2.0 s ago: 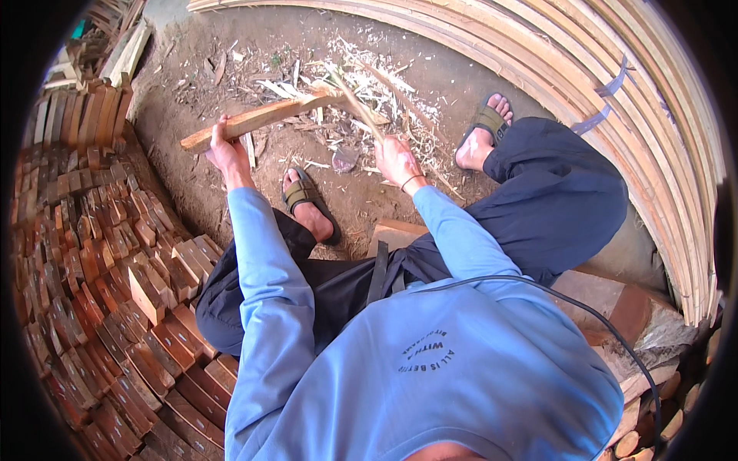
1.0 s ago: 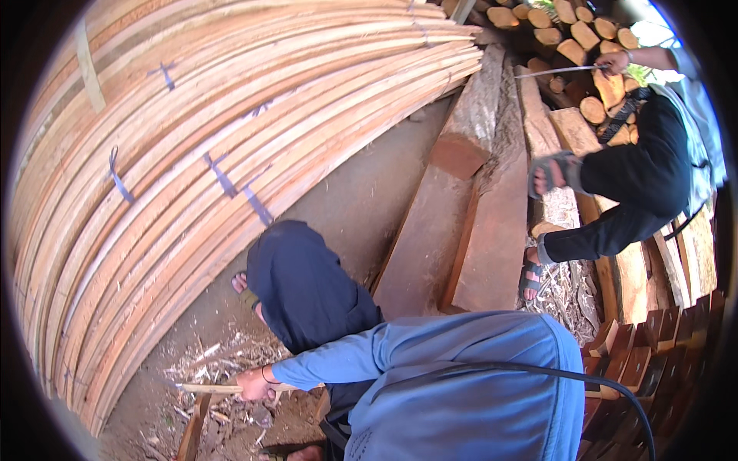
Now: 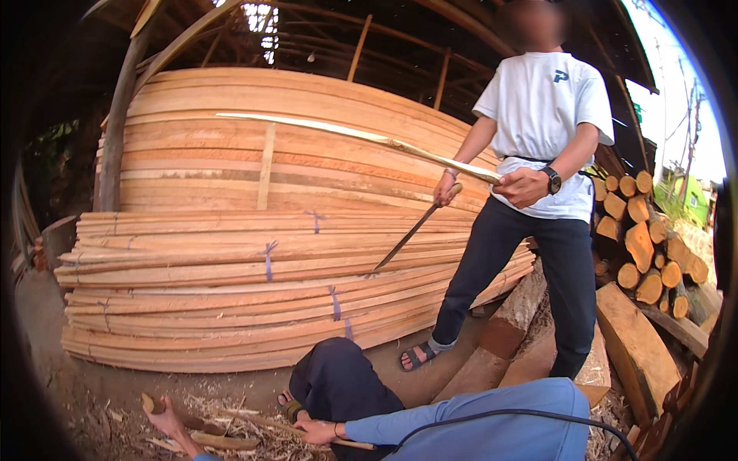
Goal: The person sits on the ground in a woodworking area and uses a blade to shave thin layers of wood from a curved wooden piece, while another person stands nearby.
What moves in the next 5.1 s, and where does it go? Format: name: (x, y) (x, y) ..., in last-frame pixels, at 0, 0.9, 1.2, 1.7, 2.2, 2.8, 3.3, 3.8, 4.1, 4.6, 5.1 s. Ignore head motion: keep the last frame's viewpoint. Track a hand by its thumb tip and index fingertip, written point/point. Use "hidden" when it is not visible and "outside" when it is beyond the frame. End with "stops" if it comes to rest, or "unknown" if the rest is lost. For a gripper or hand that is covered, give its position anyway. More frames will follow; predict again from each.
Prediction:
curved wooden piece: (187, 421) (181, 433) (188, 435) (182, 427) (185, 423) (162, 454) (154, 448) (146, 442) (155, 452) (175, 453) (182, 425)
long wooden-handled blade: (288, 429) (267, 443) (265, 445) (278, 443) (279, 438) (281, 433) (276, 426) (272, 420) (271, 420) (256, 430) (255, 416)
left hand: (163, 398)/(148, 397) (144, 415)/(135, 417) (142, 418)/(136, 424) (150, 417)/(141, 418) (153, 412)/(147, 414) unknown
right hand: (299, 439)/(291, 429) (284, 455)/(276, 442) (279, 455)/(274, 444) (282, 451)/(280, 444) (281, 445)/(283, 443) (286, 437)/(281, 433) (287, 439)/(283, 435) (282, 434)/(276, 431) (279, 433)/(274, 431) (263, 438)/(260, 440) (266, 438)/(262, 432)

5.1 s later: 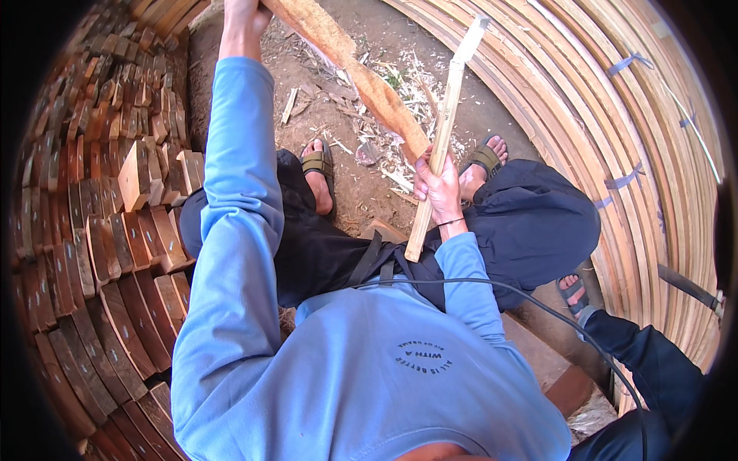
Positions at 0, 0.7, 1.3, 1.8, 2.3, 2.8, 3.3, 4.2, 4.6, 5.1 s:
curved wooden piece: (352, 67) (346, 66) (343, 66) (342, 67) (342, 68) (336, 51) (390, 5) outside outside (310, 6)
long wooden-handled blade: (443, 136) (406, 137) (404, 138) (404, 136) (405, 137) (432, 138) (462, 4) outside (488, 10) (471, 116)
left hand: outside outside outside outside outside outside (297, 85)/(311, 58) (424, 58)/(418, 34) (381, 48)/(372, 33) (342, 42)/(332, 31)
right hand: (420, 160)/(427, 153) (389, 180)/(392, 169) (388, 181)/(391, 170) (388, 181)/(391, 169) (389, 182)/(392, 169) (411, 165)/(416, 162) (398, 40)/(417, 32) outside (466, 56)/(475, 61) (461, 136)/(465, 142)

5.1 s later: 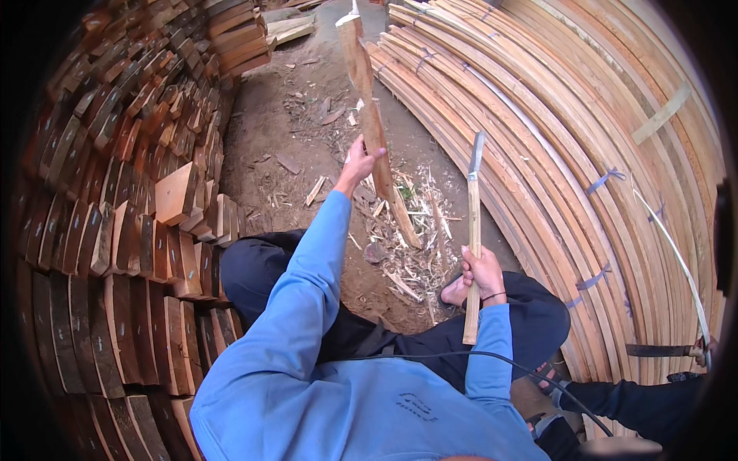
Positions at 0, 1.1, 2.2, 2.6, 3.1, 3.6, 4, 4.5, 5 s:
curved wooden piece: (369, 109) (384, 109) (388, 118) (380, 121) (372, 156) (398, 187) (403, 221) (411, 158) (408, 171)
long wooden-handled blade: (474, 233) (476, 113) (497, 103) (522, 138) (483, 224) (493, 229) (438, 188) (455, 189) (471, 238)
left hand: (385, 150)/(378, 137) (384, 154)/(373, 146) (388, 157)/(378, 147) (388, 156)/(387, 146) (371, 160)/(379, 169) (389, 191)/(385, 203) (399, 208)/(391, 238) (414, 187)/(409, 157) (414, 178)/(415, 157)
right hand: (464, 249)/(466, 254) (505, 141)/(492, 121) (528, 133)/(516, 113) (522, 173)/(525, 153) (475, 257)/(473, 255) (470, 247)/(475, 247) (428, 238)/(435, 218) (420, 221)/(429, 212) (460, 247)/(459, 254)

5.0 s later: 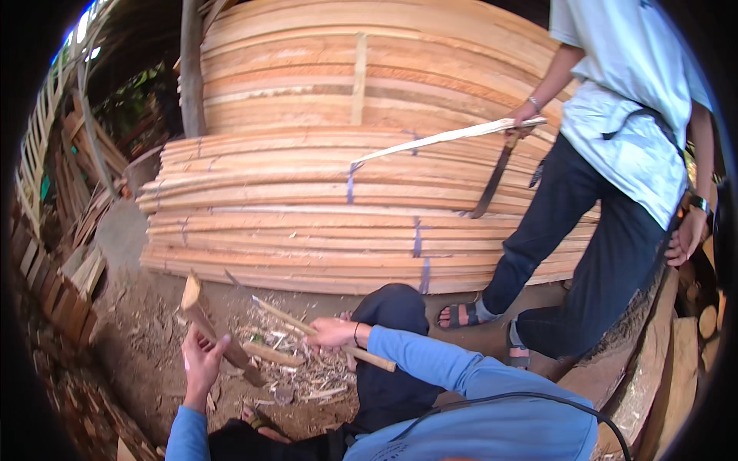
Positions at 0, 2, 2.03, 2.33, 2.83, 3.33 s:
curved wooden piece: (221, 339) (240, 360) (239, 360) (238, 357) (246, 361) (255, 372)
long wooden-handled blade: (307, 330) (278, 318) (276, 318) (268, 320) (253, 328) (244, 345)
left hand: (227, 340)/(217, 326) (244, 372)/(237, 355) (244, 372)/(236, 355) (245, 371)/(237, 353) (247, 378)/(242, 361) (252, 390)/(249, 373)
right hand: (306, 342)/(313, 345) (269, 325)/(266, 309) (268, 325)/(264, 309) (268, 327)/(258, 313) (269, 338)/(247, 324) (247, 355)/(246, 347)

